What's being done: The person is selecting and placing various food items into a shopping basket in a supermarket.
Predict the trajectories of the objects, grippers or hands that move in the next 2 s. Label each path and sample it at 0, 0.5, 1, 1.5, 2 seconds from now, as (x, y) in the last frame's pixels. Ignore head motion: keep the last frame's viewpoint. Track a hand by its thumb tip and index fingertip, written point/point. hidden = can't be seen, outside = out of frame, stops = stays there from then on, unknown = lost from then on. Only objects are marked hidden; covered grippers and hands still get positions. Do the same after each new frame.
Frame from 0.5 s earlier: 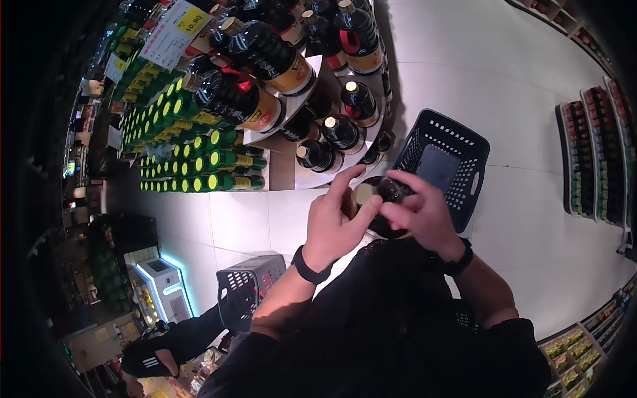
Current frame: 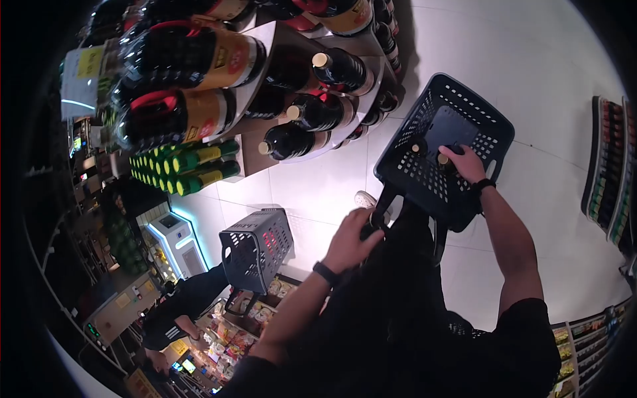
dark soy sauce bottle with gold cap: (450, 156) (438, 154) stops
left hand: (381, 234)/(374, 209) (396, 223)/(392, 201) (391, 220)/(392, 198) stops
right hand: (443, 149)/(460, 151) (436, 157)/(439, 149) (439, 164)/(437, 148) (435, 162)/(440, 152) (432, 164)/(441, 155)

